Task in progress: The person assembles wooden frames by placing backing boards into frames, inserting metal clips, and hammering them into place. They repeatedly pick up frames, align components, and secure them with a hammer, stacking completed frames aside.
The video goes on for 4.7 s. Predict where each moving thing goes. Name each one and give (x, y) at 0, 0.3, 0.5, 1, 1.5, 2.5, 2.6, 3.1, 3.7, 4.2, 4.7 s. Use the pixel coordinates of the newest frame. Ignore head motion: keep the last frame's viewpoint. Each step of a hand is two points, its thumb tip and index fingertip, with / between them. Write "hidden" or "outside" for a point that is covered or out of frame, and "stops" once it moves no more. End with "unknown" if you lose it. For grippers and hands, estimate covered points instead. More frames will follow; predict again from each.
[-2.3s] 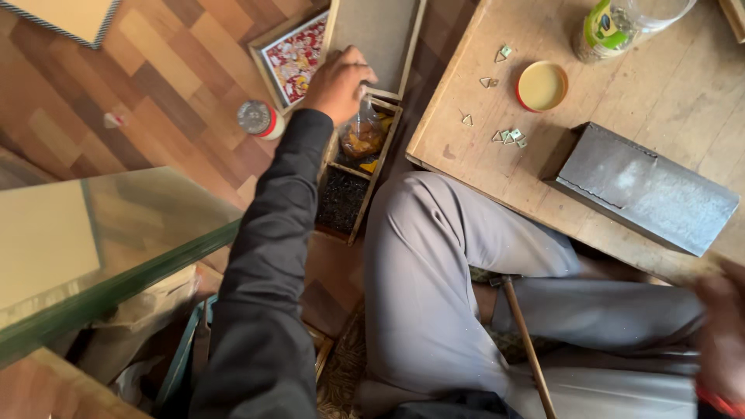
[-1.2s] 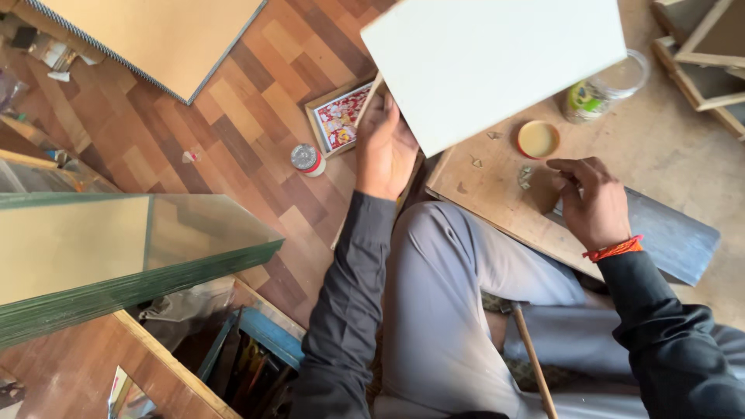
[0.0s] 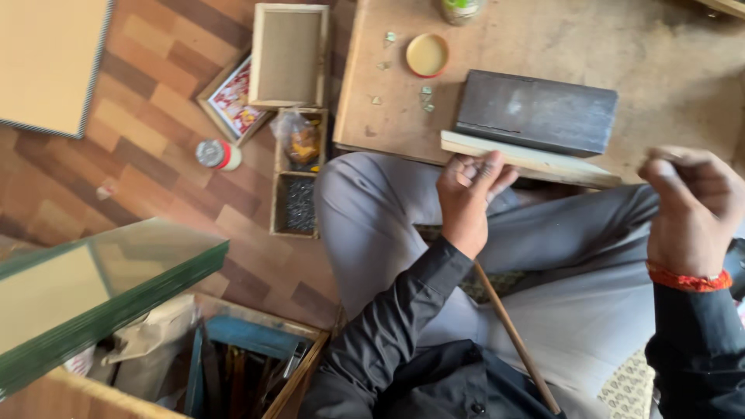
wooden frame with white backing: (530, 163) (536, 150) (529, 144) (529, 139) (529, 139) (538, 139) (539, 138) (536, 131) (518, 134) (495, 133) (507, 149)
left hand: (495, 160)/(495, 158) (500, 141)/(497, 139) (502, 139)/(500, 136) (504, 132)/(504, 129) (505, 130)/(504, 129) (507, 124)/(504, 127) (507, 122)/(503, 126) (508, 117)/(504, 122) (497, 126)/(513, 121) (505, 122)/(507, 116) (506, 152)/(506, 134)
right hand: (646, 165)/(649, 162) (556, 134)/(558, 126) (551, 123)/(572, 115) (555, 120)/(581, 120) (554, 117)/(584, 119) (547, 115)/(538, 108) (546, 118)/(541, 109) (556, 108)/(549, 104) (551, 183)/(542, 130) (556, 176)/(541, 133) (529, 308)/(534, 283)

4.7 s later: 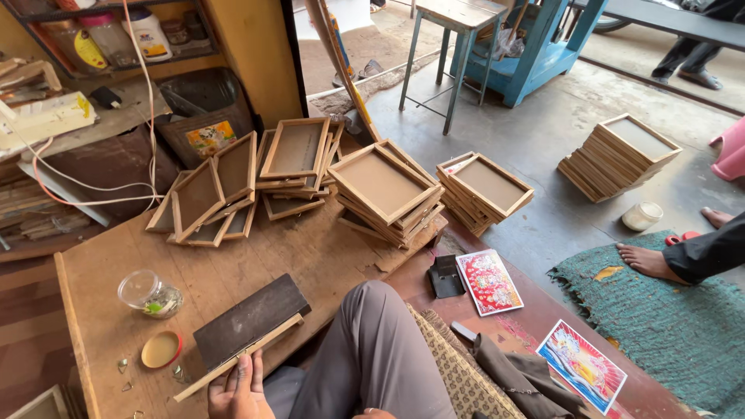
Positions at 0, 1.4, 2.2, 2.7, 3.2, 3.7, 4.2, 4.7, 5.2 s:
wooden frame with white backing: (240, 357) (256, 341) (245, 327) (250, 307) stops
hammer with wooden handle: hidden (274, 362) (358, 309) (352, 307) (308, 363) (297, 353) (289, 337) (283, 327) (278, 316)
left hand: (246, 358)/(236, 349) (244, 353)/(234, 355) (244, 346)/(232, 344) (270, 344)/(277, 348) outside outside (231, 349)/(227, 347) (264, 329)/(257, 329) (265, 333)/(255, 326)
right hand: outside (337, 381)/(313, 365) (392, 357)/(393, 335) (390, 354)/(387, 328) (348, 407)/(340, 372) (339, 398)/(331, 364) (343, 382)/(335, 347) (347, 369)/(332, 345) (344, 360)/(331, 338)

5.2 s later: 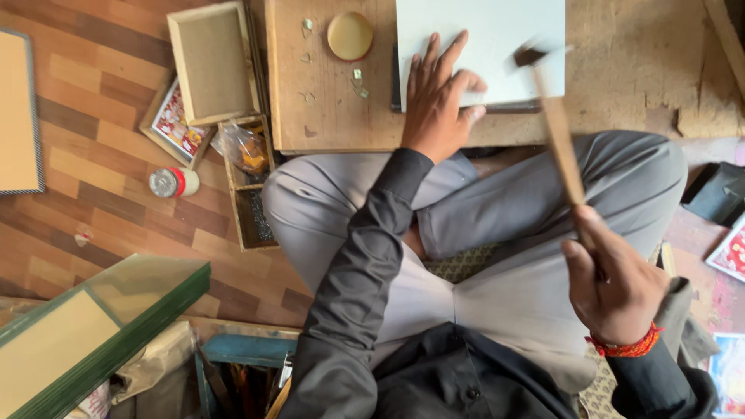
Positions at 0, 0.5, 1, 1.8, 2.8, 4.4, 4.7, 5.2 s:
wooden frame with white backing: (482, 47) (482, 47) (482, 47) (562, 52) (562, 26) (532, 34) (537, 39) (545, 37)
hammer with wooden handle: (561, 140) (518, 155) (524, 199) (616, 201) (633, 88) (472, 242) (498, 267) (498, 267)
small metal hanger clip: hidden hidden hidden (546, 48) outside hidden hidden hidden
left hand: (473, 105)/(471, 91) (467, 104)/(478, 55) (462, 117)/(480, 74) (529, 68)/(521, 49) (538, 3)/outside (524, 20)/(541, 17) (524, 33)/(534, 31) (533, 38)/(554, 29)
right hand: (570, 237)/(586, 210) (563, 235)/(569, 207) (541, 275)/(555, 234) (583, 286)/(617, 248) (630, 213)/(670, 149) (492, 289)/(482, 266) (571, 301)/(569, 255) (703, 250)/(653, 217)

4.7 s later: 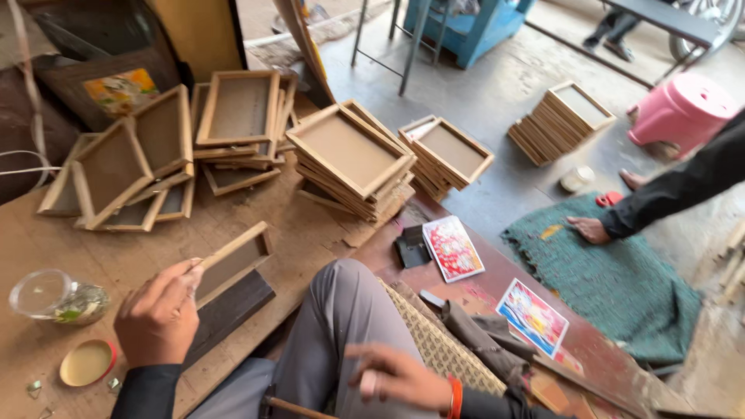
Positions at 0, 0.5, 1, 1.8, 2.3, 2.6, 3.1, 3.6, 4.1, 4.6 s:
wooden frame with white backing: (221, 270) (222, 267) (294, 321) (338, 143) stops
wooden frame with tan backing: outside outside outside outside outside outside outside outside (201, 416) (200, 417)
small metal hanger clip: (34, 388) (34, 388) (34, 388) (34, 388) (34, 388) (23, 385) hidden hidden hidden outside
left hand: (195, 279)/(197, 276) (196, 281)/(201, 271) (243, 297)/(240, 285) outside outside outside outside outside outside outside
right hand: (372, 384)/(354, 357) (409, 287)/(382, 291) (367, 325)/(351, 302) (373, 234)/(376, 213) (85, 385)/(65, 378) (18, 387)/(3, 393) (61, 388)/(68, 382) (268, 321)/(266, 326) (310, 367)/(310, 367) outside/(298, 418)

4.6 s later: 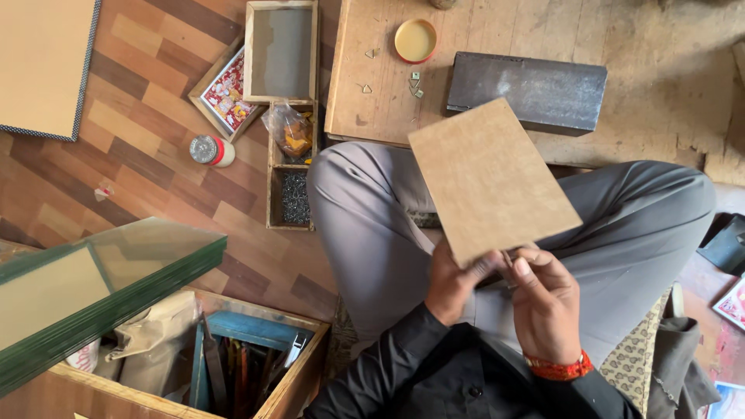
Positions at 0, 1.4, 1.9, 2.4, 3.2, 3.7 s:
wooden frame with tan backing: (494, 182) (508, 140) (496, 131) (516, 113) (505, 111) (521, 85)
left hand: (497, 255)/(493, 235) (489, 138)/(487, 136) (483, 120)/(492, 119) (501, 134)/(513, 134) (305, 197)/(302, 192) (292, 154)/(288, 153)
right hand: (525, 265)/(520, 257) (541, 134)/(538, 117) (532, 145)/(527, 122) (568, 158)/(551, 96) (566, 89)/(573, 48) (572, 124)/(570, 102)

